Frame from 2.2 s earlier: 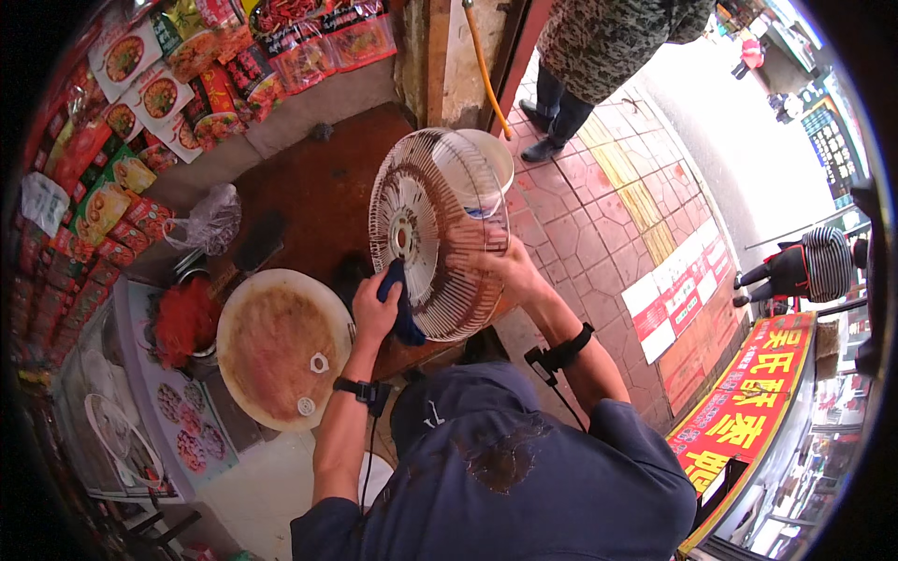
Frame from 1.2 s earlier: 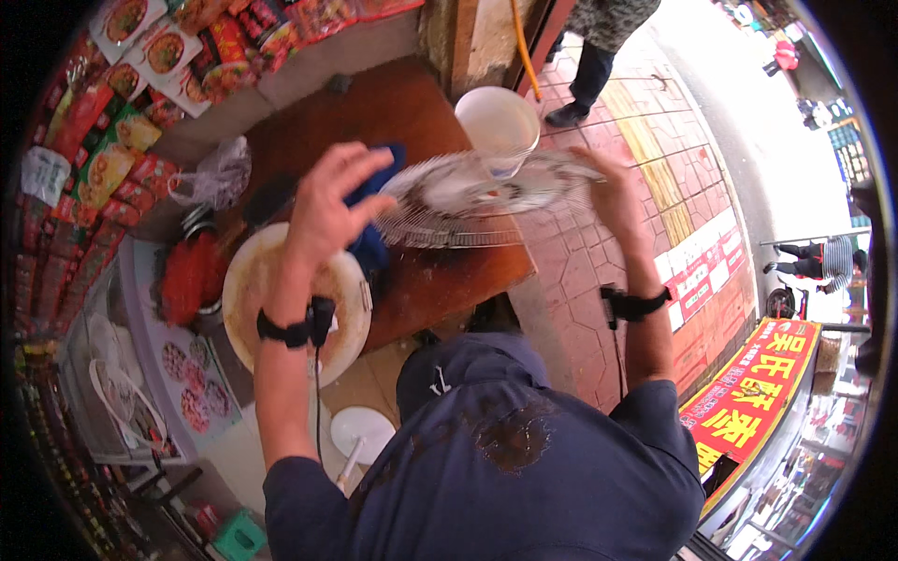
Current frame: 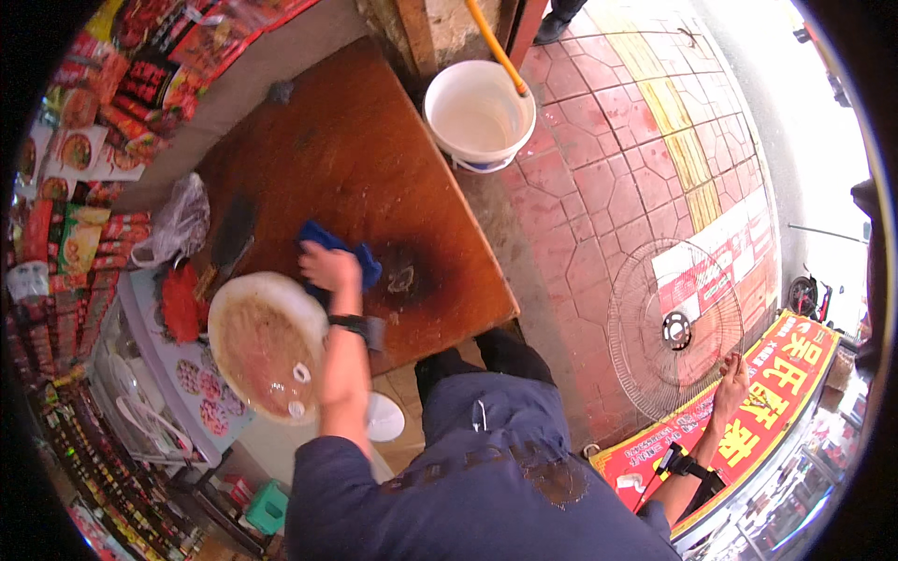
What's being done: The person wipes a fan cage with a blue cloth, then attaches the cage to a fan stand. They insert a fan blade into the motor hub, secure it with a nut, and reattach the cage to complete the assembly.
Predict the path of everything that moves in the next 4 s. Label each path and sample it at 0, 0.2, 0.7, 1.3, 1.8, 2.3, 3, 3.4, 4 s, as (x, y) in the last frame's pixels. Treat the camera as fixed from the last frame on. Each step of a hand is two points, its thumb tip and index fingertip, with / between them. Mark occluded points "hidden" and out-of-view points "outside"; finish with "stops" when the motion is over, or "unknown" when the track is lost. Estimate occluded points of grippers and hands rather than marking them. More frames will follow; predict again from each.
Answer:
white wire fan cage: (676, 331) (670, 330) (651, 378) (643, 345) (653, 350) (674, 328) (554, 240) (419, 278) (406, 264)
blue cloth: (345, 252) (575, 287) (367, 189) (296, 222) (572, 320) (464, 304) (320, 388) (355, 263) (441, 220)
left hand: (329, 247)/(315, 248) (554, 258)/(570, 237) (362, 161)/(356, 162) (293, 239)/(287, 221) (546, 313)/(548, 291) (467, 326)/(462, 306) (313, 367)/(312, 338) (384, 282)/(360, 251) (463, 247)/(458, 223)
right hand: (734, 356)/(731, 354) (731, 353)/(731, 349) (703, 401)/(698, 401) (699, 364)/(698, 364) (712, 369)/(710, 367) (734, 337)/(736, 332) (687, 267)/(677, 258) (512, 248)/(509, 238) (496, 225)/(490, 202)

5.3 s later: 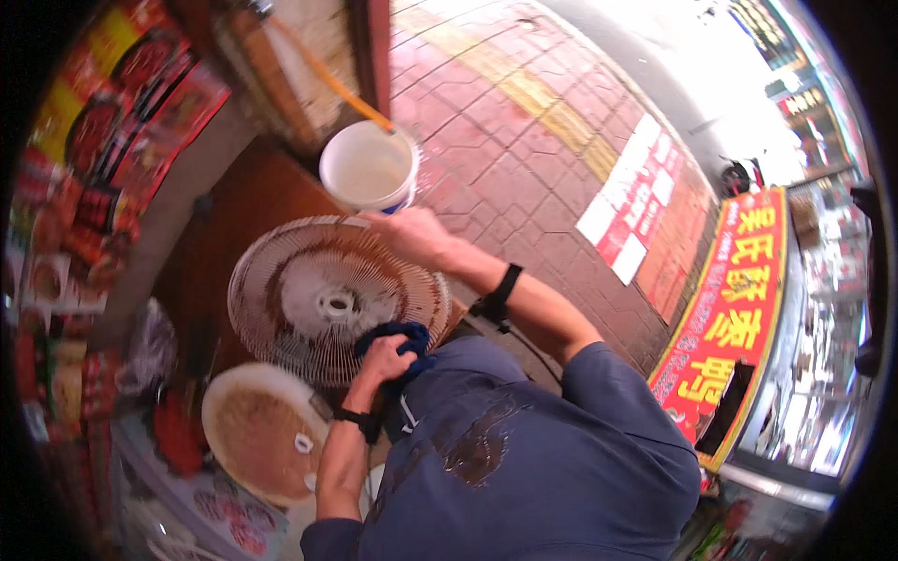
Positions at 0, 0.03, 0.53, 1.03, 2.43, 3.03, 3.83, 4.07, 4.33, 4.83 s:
white wire fan cage: (337, 302) (337, 297) (350, 291) (342, 284) (591, 275) (635, 284) (547, 263) (426, 286) (388, 304) (365, 337)
blue cloth: (397, 348) (389, 352) (311, 257) (422, 314) (277, 296) (486, 282) (265, 273) (296, 238) stops
left hand: (418, 346)/(411, 334) (407, 350)/(399, 340) (297, 268)/(285, 249) (432, 322)/(418, 318) (271, 320)/(267, 301) (457, 293)/(451, 273) (322, 310)/(297, 280) (345, 366)/(333, 331) (349, 381)/(333, 363) (339, 420)/(323, 403)
right hand: (386, 233)/(364, 214) (387, 232)/(366, 213) (398, 224)/(382, 204) (396, 206)/(382, 192) (673, 275)/(675, 258) (723, 304)/(726, 283) (673, 284)/(671, 267) (559, 267)/(554, 251) (483, 296)/(494, 269) (466, 328)/(453, 312)

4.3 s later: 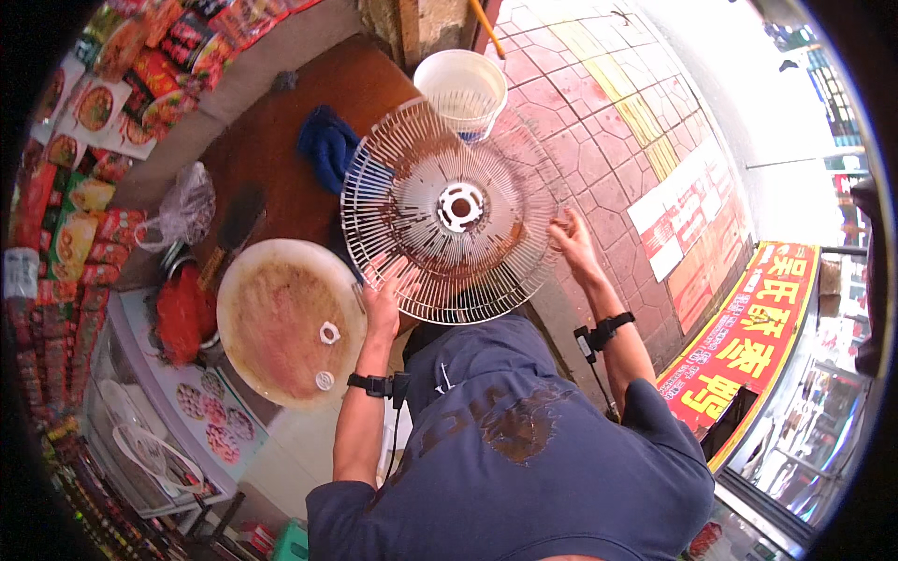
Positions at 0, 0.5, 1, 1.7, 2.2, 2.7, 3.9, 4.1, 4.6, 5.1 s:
white wire fan cage: (457, 208) (429, 229) (397, 205) (359, 246) (375, 414) (362, 420) (436, 425) (444, 429) (481, 460) (490, 514)
white pedestal fan stand with motor: (397, 428) (397, 428) (397, 428) (397, 428) (397, 428) (397, 428) (397, 428) (385, 512) (390, 498) (395, 496)
left hand: (395, 276)/(383, 255) (375, 313)/(361, 293) (362, 336)/(333, 307) (406, 362)/(388, 348) (449, 479)/(432, 458) (438, 507)/(433, 502) (398, 537)/(387, 534) (401, 519)/(382, 514) (390, 490)/(382, 481) (402, 489)/(404, 482)
right hand: (549, 226)/(562, 207) (534, 245)/(519, 230) (506, 219)/(495, 202) (500, 178)/(465, 167) (449, 315)/(410, 313) (454, 374)/(418, 364) (497, 433)/(486, 419) (496, 446)/(488, 442) (509, 497)/(509, 482) (490, 545)/(490, 540)

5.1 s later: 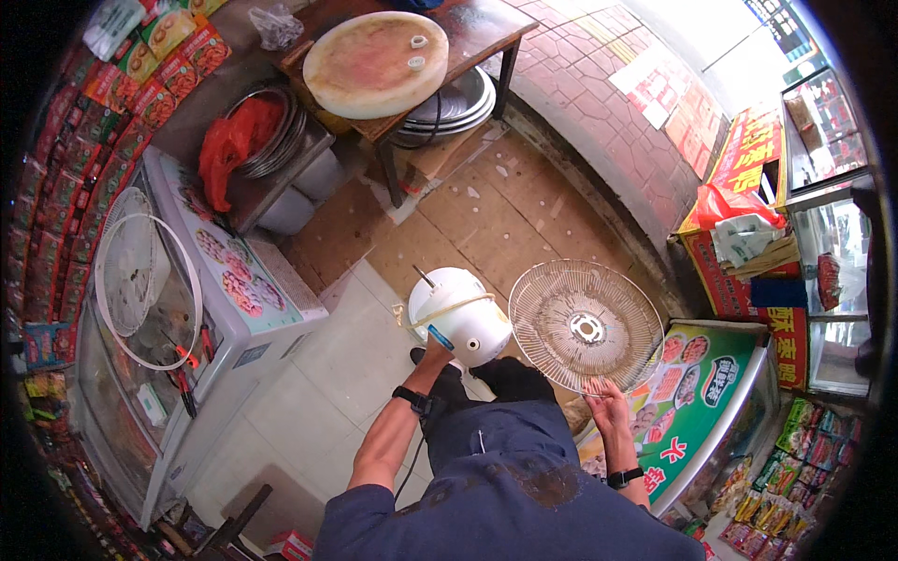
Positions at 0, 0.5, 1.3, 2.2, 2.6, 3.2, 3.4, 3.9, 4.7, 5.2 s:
white wire fan cage: (586, 328) (598, 315) (672, 249) (351, 237) (350, 290) (353, 264) (336, 266) (339, 269) (337, 286) (405, 294)
left hand: (465, 334)/(466, 313) (453, 338)/(456, 320) (355, 351)/(356, 351) (312, 323)/(307, 306) (322, 359)/(315, 339) (331, 347)/(323, 327) (308, 344)/(295, 322) (289, 327)/(278, 302) (304, 318)/(307, 318) (345, 267)/(348, 268)
right hand: (603, 385)/(600, 378) (613, 386)/(618, 368) (637, 398)/(664, 357) (379, 402)/(411, 326) (436, 434)/(447, 310) (384, 394)/(421, 316) (417, 356)/(437, 287) (401, 391)/(419, 300) (340, 436)/(363, 354) (388, 402)/(445, 341)

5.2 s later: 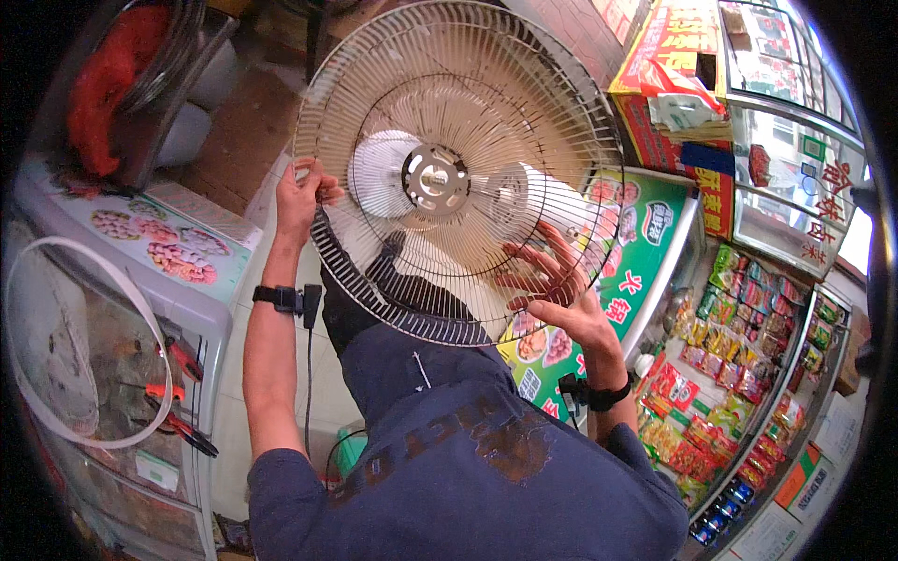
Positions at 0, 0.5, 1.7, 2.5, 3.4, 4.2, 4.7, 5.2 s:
white wire fan cage: (452, 175) (468, 178) (470, 156) (479, 196) (521, 213) (523, 220) (546, 228) (557, 232)
left hand: (318, 163)/(317, 164) (349, 151)/(345, 138) (302, 114)/(291, 95) (380, 207)/(381, 214) (434, 222)/(435, 229) (448, 221)/(446, 226) (479, 224)/(475, 229) (499, 230)/(494, 233)
right hand: (530, 307)/(539, 222) (533, 314)/(552, 234) (633, 171)/(615, 133) (551, 294)/(603, 195) (566, 322)/(630, 224) (573, 213)/(582, 193) (605, 240)/(614, 225) (626, 254)/(625, 240)

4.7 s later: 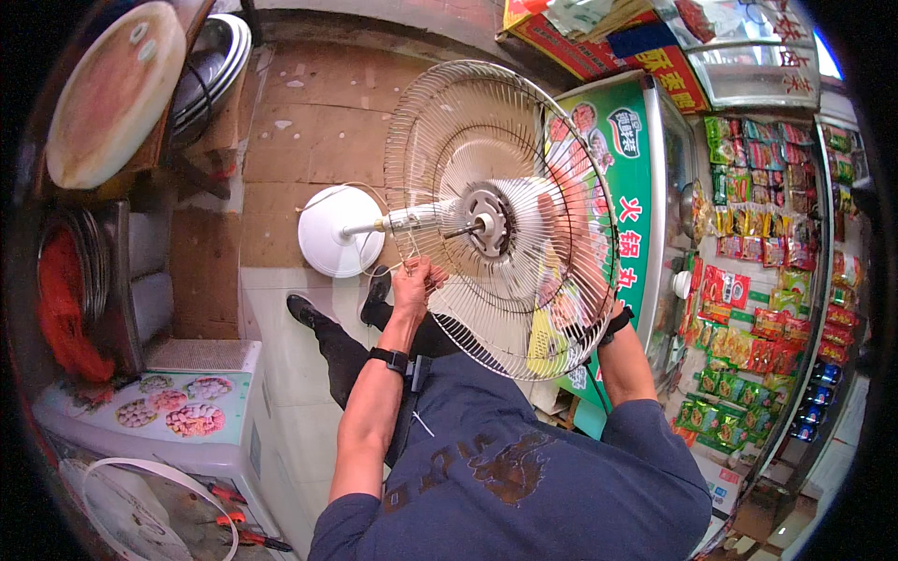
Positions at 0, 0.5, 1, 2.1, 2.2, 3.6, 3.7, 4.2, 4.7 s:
white wire fan cage: (497, 220) (514, 214) (529, 210) (543, 203) (543, 202) (547, 205) (549, 203) (544, 203) (565, 197)
white plastic ring nut: (139, 32) (139, 32) (139, 32) (139, 32) (139, 32) (139, 32) (139, 32) (166, 21) (342, 196)
left hand: (425, 255)/(425, 260) (449, 248)/(449, 251) (466, 241)/(452, 235) (466, 241)/(450, 235) (466, 240)/(451, 234) (148, 72)/(149, 68) (147, 53)/(148, 47) (171, 29)/(173, 18) (358, 192)/(347, 174)
right hand: (555, 213)/(560, 187) (594, 209)/(587, 190) (609, 199)/(593, 183) (645, 200)/(658, 154) (647, 199)/(657, 157) (654, 214)/(661, 183) (655, 217)/(663, 187) (653, 222)/(660, 192) (652, 195)/(657, 160)

